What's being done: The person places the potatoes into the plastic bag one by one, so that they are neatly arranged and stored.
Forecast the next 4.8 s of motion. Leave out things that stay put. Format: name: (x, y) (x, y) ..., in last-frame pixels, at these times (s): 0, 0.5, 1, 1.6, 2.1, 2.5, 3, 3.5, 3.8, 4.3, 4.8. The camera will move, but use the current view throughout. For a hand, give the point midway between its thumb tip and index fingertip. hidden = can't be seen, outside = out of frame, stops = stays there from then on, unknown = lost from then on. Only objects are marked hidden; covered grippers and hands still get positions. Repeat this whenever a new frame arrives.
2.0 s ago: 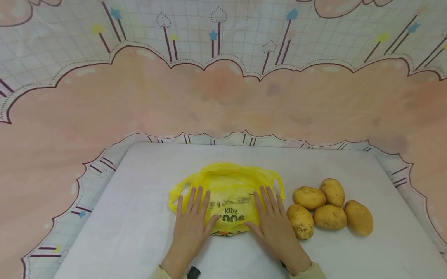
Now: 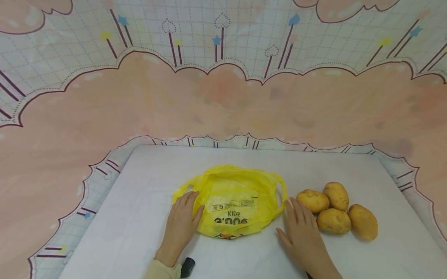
speckled yellow potato: (304, 225) (304, 225) (304, 225) (304, 225) (302, 228) (301, 229) (297, 227) (293, 224) (289, 220) (284, 216) (270, 211)
right hand: (276, 215) (282, 217) (285, 218) (285, 221) (285, 221) (285, 221) (283, 220) (279, 216) (275, 213) (270, 210) (258, 208)

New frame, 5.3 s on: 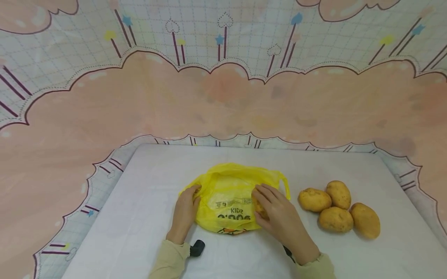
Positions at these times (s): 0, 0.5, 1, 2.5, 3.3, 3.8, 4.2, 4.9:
speckled yellow potato: (263, 201) (255, 197) (248, 194) (232, 187) (228, 182) stops
right hand: (249, 202) (241, 198) (235, 196) (220, 187) (215, 183) (214, 182) (214, 181) (217, 180)

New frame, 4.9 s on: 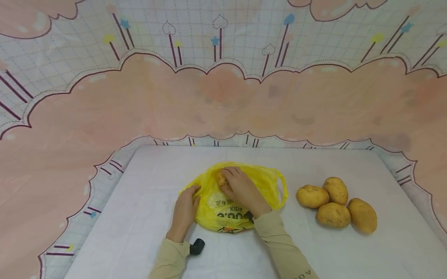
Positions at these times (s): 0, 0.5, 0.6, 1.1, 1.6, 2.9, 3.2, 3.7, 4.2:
right hand: (216, 179) (224, 180) (227, 180) (238, 180) (248, 181) (276, 183) (283, 185) (291, 188) (296, 194)

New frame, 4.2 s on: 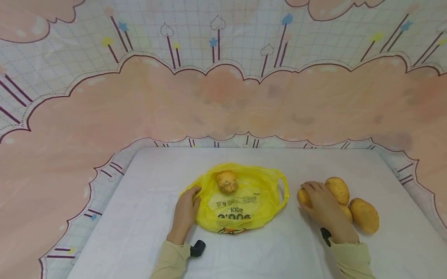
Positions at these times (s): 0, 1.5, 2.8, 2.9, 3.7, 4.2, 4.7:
smooth oval yellow potato: (313, 197) (309, 191) (296, 184) (294, 184) (281, 181) (274, 182) (266, 182)
right hand: (296, 194) (294, 190) (281, 183) (280, 183) (268, 183) (259, 183) (252, 184)

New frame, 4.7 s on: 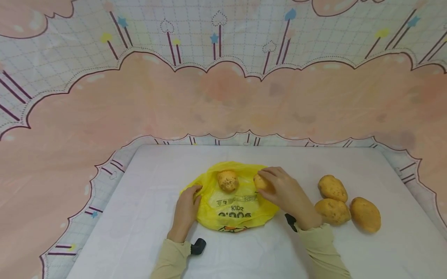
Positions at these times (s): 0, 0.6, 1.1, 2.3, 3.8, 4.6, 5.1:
smooth oval yellow potato: (267, 181) (259, 181) (254, 181) (249, 176) stops
right hand: (253, 183) (245, 182) (241, 181) (237, 175) (240, 171) (247, 175) (255, 179)

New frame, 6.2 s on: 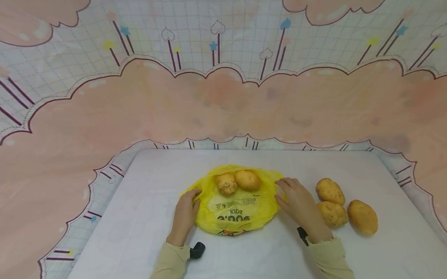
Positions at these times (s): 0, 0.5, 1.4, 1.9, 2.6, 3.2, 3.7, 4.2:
oval yellow potato: (331, 215) (331, 215) (331, 215) (331, 215) (331, 215) (331, 215) (327, 213) (322, 208)
right hand: (271, 189) (278, 194) (292, 198) (296, 202) (302, 208) (307, 213) (307, 214) (302, 207)

